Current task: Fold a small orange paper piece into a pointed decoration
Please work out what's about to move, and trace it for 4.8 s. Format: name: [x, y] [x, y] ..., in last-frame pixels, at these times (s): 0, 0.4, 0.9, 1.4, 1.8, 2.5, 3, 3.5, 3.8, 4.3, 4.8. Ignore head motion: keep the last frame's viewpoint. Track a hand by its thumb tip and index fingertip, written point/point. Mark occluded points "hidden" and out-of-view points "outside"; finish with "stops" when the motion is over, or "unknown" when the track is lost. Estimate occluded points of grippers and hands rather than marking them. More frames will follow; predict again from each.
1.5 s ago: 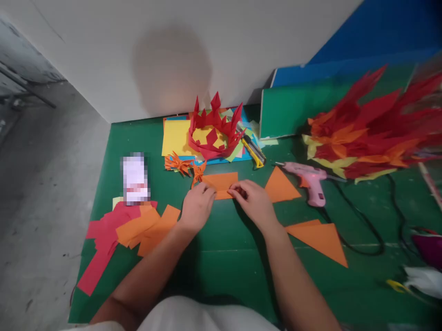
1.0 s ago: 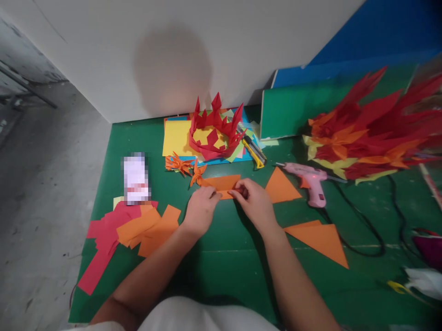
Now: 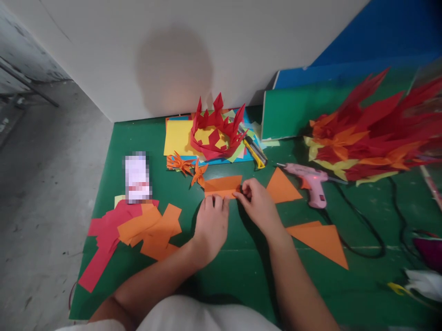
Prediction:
left hand: [221, 212]/[225, 195] [218, 213]/[223, 197] [207, 208]/[211, 209] [222, 213]/[228, 199] [224, 211]/[227, 201] [227, 211]/[232, 202] [225, 210]/[232, 201] [226, 211]/[231, 201] stops
right hand: [236, 190]/[243, 192] [234, 191]/[240, 192] [240, 193]/[243, 193] [241, 189]/[234, 173] [236, 188]/[225, 180] [239, 189]/[229, 190] [238, 192]/[228, 192] [240, 193]/[228, 192] [240, 193]/[228, 193] [238, 193]/[226, 189] [225, 192]/[210, 186]

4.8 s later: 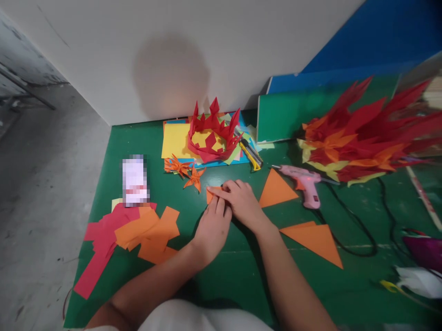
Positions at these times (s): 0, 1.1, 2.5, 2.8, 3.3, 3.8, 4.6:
small orange paper piece: [216, 195] [223, 195] [222, 198] [221, 196] [218, 197] [221, 199] [228, 198]
left hand: [222, 216]/[228, 200] [219, 203]/[223, 198] [228, 203]/[219, 188] [223, 197]/[219, 194] [223, 198]/[222, 198] [223, 200]/[224, 202] [219, 198]/[219, 198]
right hand: [222, 194]/[207, 188] [227, 193]/[223, 186] [230, 195]/[230, 194] [230, 197]/[225, 196] [222, 201]/[223, 205] [226, 199]/[225, 200] [232, 197]/[230, 192]

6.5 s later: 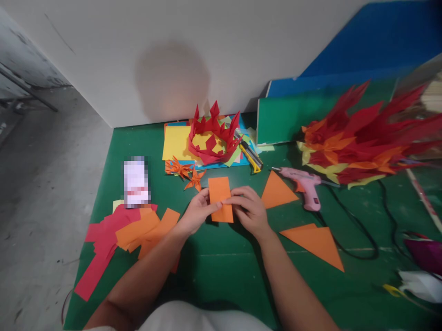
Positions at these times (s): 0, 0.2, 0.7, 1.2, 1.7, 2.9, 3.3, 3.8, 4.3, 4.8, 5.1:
left hand: [226, 203]/[222, 190] [218, 194]/[216, 187] [221, 196]/[216, 191] [216, 193]/[221, 195] [220, 198]/[220, 200] [221, 199]/[220, 201] [218, 200]/[218, 202] [216, 199]/[215, 204] [211, 196]/[210, 200] [207, 196]/[208, 199] [207, 194]/[208, 196]
right hand: [232, 201]/[221, 202] [230, 202]/[219, 205] [224, 204]/[219, 206] [222, 203]/[226, 209] [227, 197]/[226, 198] [225, 200]/[227, 202] [226, 201]/[226, 199] [229, 200]/[230, 204] [221, 200]/[224, 205] [214, 207]/[219, 213] [212, 207]/[210, 210]

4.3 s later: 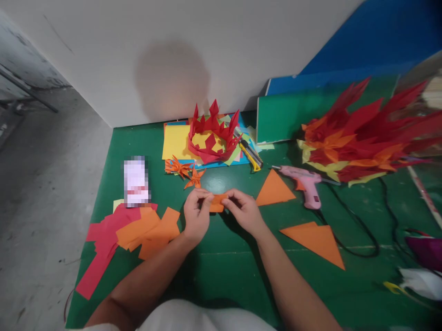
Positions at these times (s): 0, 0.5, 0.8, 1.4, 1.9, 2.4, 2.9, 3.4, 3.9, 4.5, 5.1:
small orange paper piece: [217, 203] [215, 203] [214, 201] [217, 200] [229, 191] [226, 191] [222, 190] [222, 192] stops
left hand: [211, 195]/[210, 199] [207, 194]/[208, 197] [207, 193]/[208, 195] [212, 194]/[213, 192] [220, 198]/[218, 199] [214, 195]/[211, 193] [212, 195]/[221, 193] [214, 196]/[219, 188] [222, 201]/[223, 195] [218, 196]/[219, 200] [219, 195]/[208, 192]
right hand: [221, 199]/[224, 204] [214, 205]/[219, 212] [212, 206]/[210, 209] [215, 205]/[220, 188] [227, 196]/[235, 181] [233, 195]/[234, 193] [232, 195]/[231, 196] [231, 197]/[227, 195] [228, 198]/[226, 195] [227, 195]/[227, 197] [225, 194]/[231, 191]

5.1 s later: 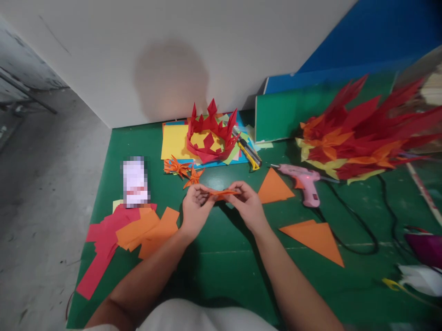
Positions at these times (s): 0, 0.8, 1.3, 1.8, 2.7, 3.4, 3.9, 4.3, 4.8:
left hand: [218, 194]/[206, 192] [216, 194]/[213, 192] [216, 195]/[212, 195] [217, 195]/[212, 194] [224, 198]/[218, 194] [223, 195]/[216, 195] [218, 195]/[213, 191] [215, 195]/[216, 196] [220, 195]/[214, 197]
right hand: [224, 194]/[229, 190] [222, 195]/[222, 194] [221, 195]/[224, 200] [221, 196]/[225, 203] [225, 192]/[230, 197] [229, 190]/[232, 194] [225, 196]/[226, 194] [226, 195]/[223, 196] [221, 200]/[221, 195]

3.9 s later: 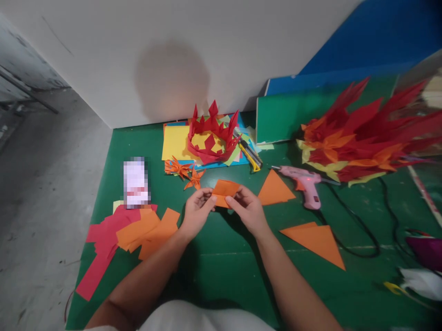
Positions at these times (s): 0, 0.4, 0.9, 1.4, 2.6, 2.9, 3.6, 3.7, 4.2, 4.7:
small orange paper piece: [225, 193] [222, 201] [225, 194] [223, 198] [221, 203] [221, 200] [220, 199] [219, 200] [224, 201] [225, 202]
left hand: [218, 196]/[214, 192] [216, 196]/[217, 197] [221, 197]/[214, 198] [221, 198]/[216, 202] [215, 197]/[221, 204] [220, 196]/[216, 195] [216, 195]/[216, 194] [216, 194]/[216, 193] [218, 198]/[216, 195] [223, 202]/[219, 197]
right hand: [226, 197]/[227, 196] [227, 197]/[224, 197] [222, 202]/[221, 196] [222, 199]/[220, 200] [227, 199]/[224, 200] [226, 198]/[226, 194] [225, 198]/[226, 201] [224, 200]/[224, 201] [228, 196]/[230, 201] [228, 198]/[230, 206]

